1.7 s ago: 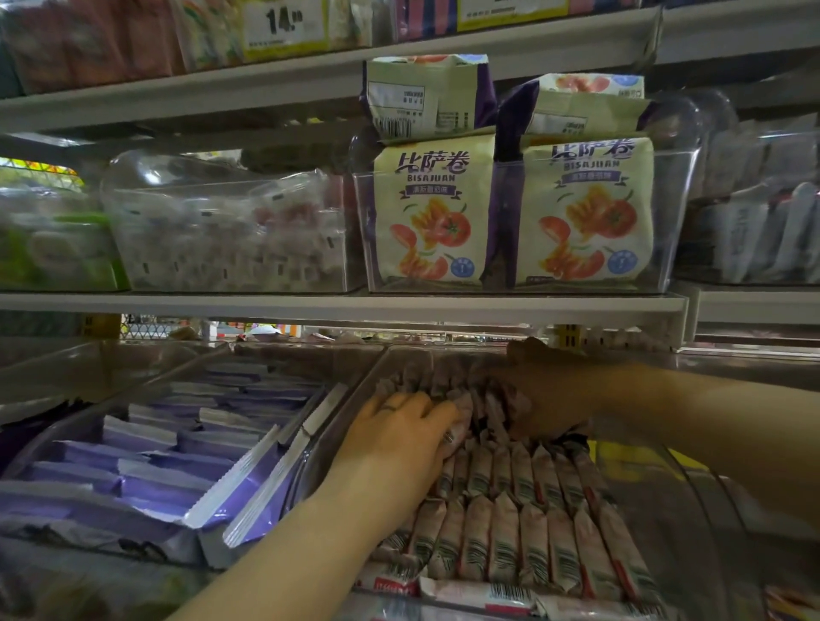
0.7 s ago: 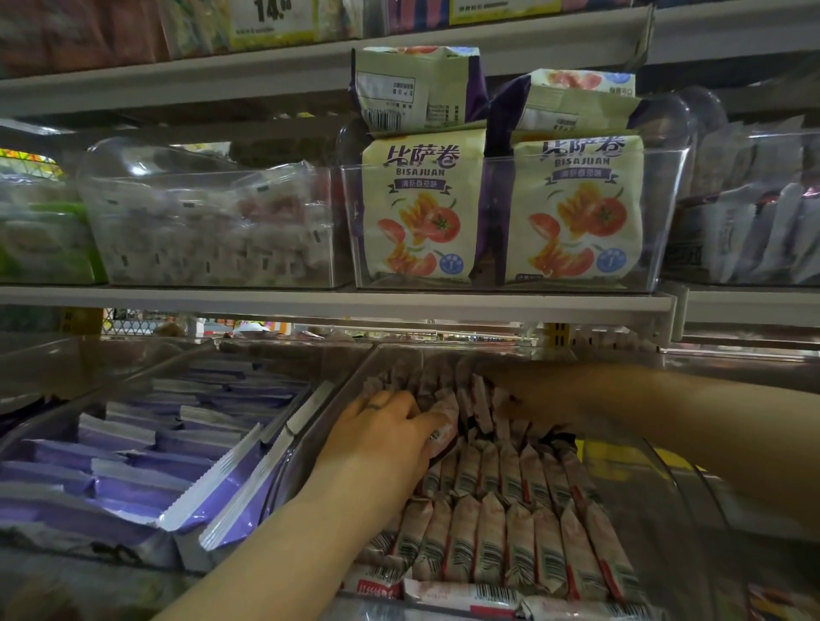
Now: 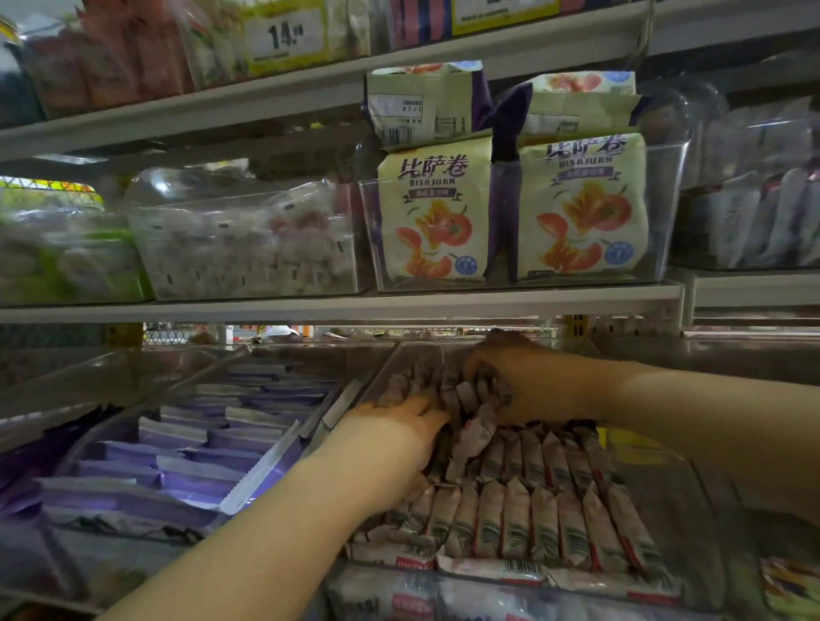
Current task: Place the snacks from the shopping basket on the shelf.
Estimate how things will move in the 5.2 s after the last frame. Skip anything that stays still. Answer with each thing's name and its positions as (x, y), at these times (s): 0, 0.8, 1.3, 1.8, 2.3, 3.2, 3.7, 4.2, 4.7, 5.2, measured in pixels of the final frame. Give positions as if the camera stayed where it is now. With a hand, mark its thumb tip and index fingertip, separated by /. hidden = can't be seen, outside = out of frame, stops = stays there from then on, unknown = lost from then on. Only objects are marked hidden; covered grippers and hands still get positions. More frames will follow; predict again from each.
pink and white snack packet: (474, 435) (494, 455) (511, 450) (468, 411) (472, 414) (447, 443) (455, 444) hidden hidden hidden
left hand: (420, 457)/(453, 398) (466, 456)/(504, 423) (478, 456)/(513, 441) (480, 427)/(465, 410) (486, 424)/(483, 388) (407, 420)/(430, 388) (407, 435)/(428, 382) outside outside outside
right hand: (478, 415)/(462, 371) (509, 393)/(510, 367) (539, 428)/(515, 385) (532, 373)/(514, 376) (513, 404)/(508, 387) (439, 435)/(439, 411) (476, 473)/(435, 393) outside outside outside

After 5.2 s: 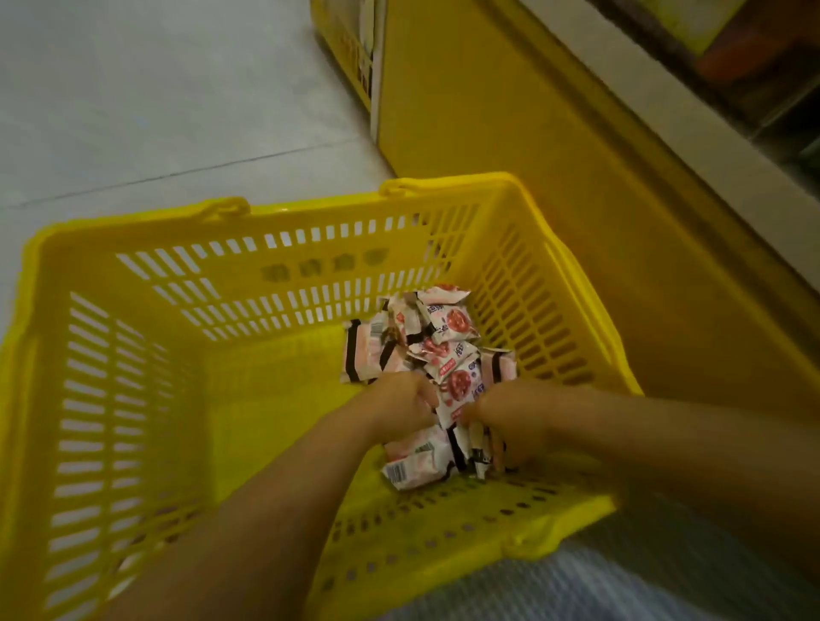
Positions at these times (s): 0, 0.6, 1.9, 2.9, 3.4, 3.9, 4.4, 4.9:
small stack of pink snack packets: (459, 391) (483, 349) (428, 283) (380, 295) (382, 290) (387, 276) (385, 272) (391, 278)
pink and white snack packet: hidden hidden (498, 357) (480, 363) (451, 277) (432, 259) (429, 276) (459, 245)
left hand: (435, 412)/(436, 403) (453, 370)/(452, 347) (423, 265)/(416, 248) (373, 280)/(361, 266) (377, 275)/(356, 260) (383, 252)/(385, 244) (395, 255)/(402, 248) (383, 247)/(390, 245)
right hand: (502, 458)/(456, 418) (459, 339)/(455, 320) (457, 267)/(452, 261) (492, 400)/(474, 382) (453, 284)/(461, 259) (418, 287)/(418, 272) (421, 297)/(436, 226) (441, 251)/(465, 233)

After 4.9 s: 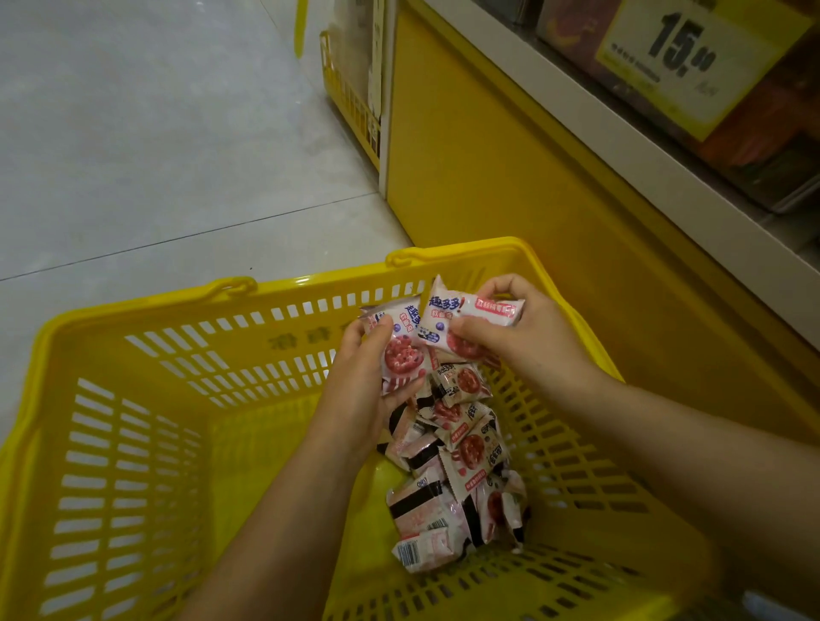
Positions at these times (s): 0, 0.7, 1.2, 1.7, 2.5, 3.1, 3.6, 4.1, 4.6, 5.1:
small stack of pink snack packets: (398, 346) (365, 338) (360, 353) (355, 362) (355, 363) (362, 363) (466, 233) hidden hidden hidden
pink and white snack packets: (461, 383) (461, 383) (421, 379) (413, 371) (438, 396) (445, 356) hidden hidden hidden hidden
left hand: (390, 315)/(397, 312) (386, 332)/(353, 309) (376, 350)/(344, 326) (371, 354)/(335, 337) (373, 353)/(339, 334) (379, 353)/(343, 332) (496, 191)/(433, 172) unknown
right hand: (449, 322)/(473, 303) (465, 368)/(454, 348) (442, 403)/(429, 359) (427, 375)/(427, 362) (452, 430)/(441, 362) (438, 378)/(446, 336) (631, 207)/(634, 157) unknown

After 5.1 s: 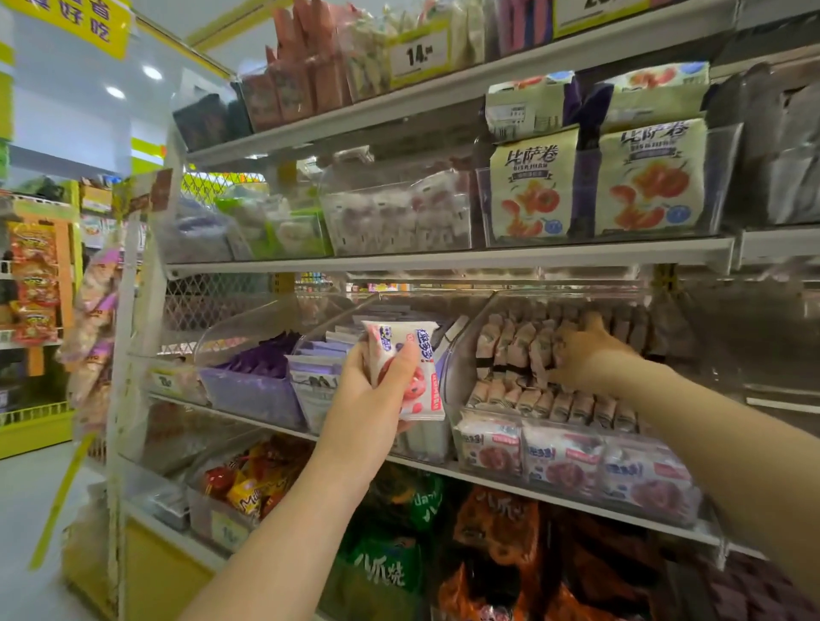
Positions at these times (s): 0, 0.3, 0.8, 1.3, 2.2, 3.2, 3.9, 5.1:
small stack of pink snack packets: (407, 370) (425, 356) (477, 340) (625, 337) (610, 346) (663, 365) (657, 340) (646, 353)
left hand: (414, 346)/(405, 339) (428, 337)/(433, 329) (475, 322)/(486, 319) (610, 311)/(649, 334) (582, 329)/(597, 317) (659, 400)/(672, 335) (619, 363)/(641, 354) (617, 376)/(635, 331)
right hand: (547, 369)/(562, 340) (552, 358)/(555, 328) (576, 365)/(581, 335) (636, 386)/(619, 264) (617, 359)/(600, 323) (662, 330)/(634, 321) (660, 318)/(637, 315) (655, 323)/(637, 328)

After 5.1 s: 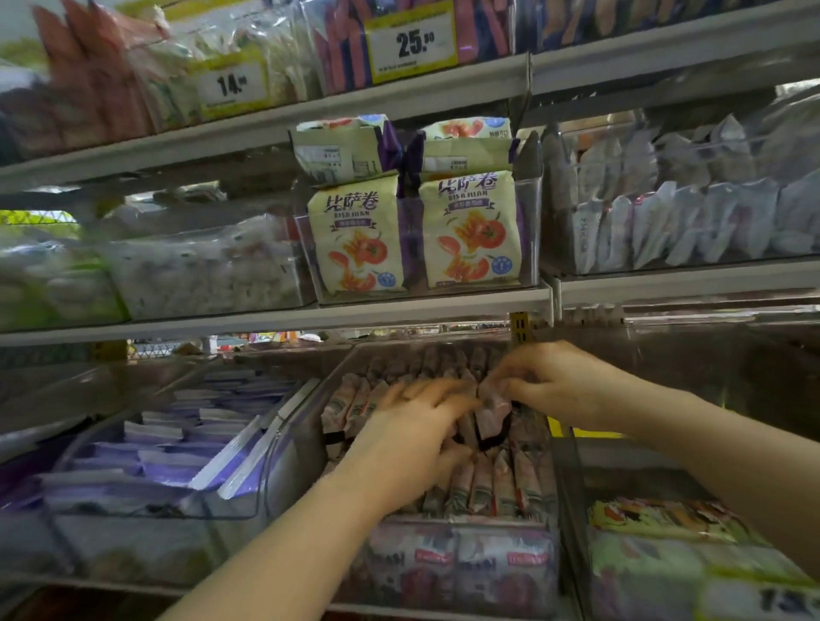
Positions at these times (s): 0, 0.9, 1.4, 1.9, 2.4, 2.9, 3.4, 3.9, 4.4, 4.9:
left hand: (468, 442)/(482, 388) outside outside outside outside unknown
right hand: (498, 379)/(484, 385) outside outside outside outside outside outside outside outside outside

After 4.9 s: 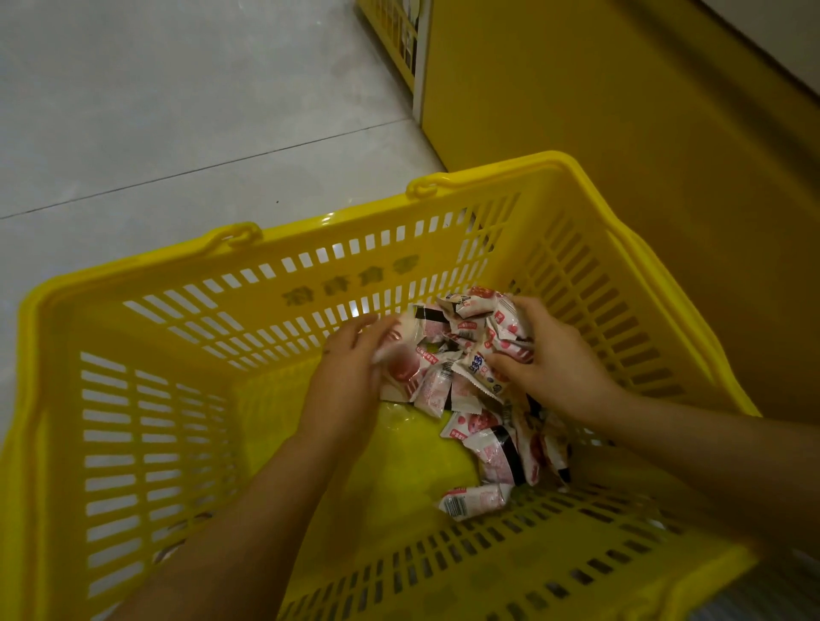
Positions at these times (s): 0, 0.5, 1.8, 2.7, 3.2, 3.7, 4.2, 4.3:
pink snack packets with black stripe: (402, 356) (404, 379) (413, 409) (500, 252) hidden hidden hidden hidden
pair of pink snack packets: (497, 347) (491, 366) (484, 371) (746, 243) hidden hidden hidden hidden
left hand: (386, 351)/(391, 309) (401, 392)/(394, 321) (421, 420)/(410, 365) (504, 247)/(489, 226) unknown
right hand: (483, 354)/(502, 293) (480, 373)/(491, 313) (508, 389)/(459, 359) (690, 213)/(656, 165) unknown

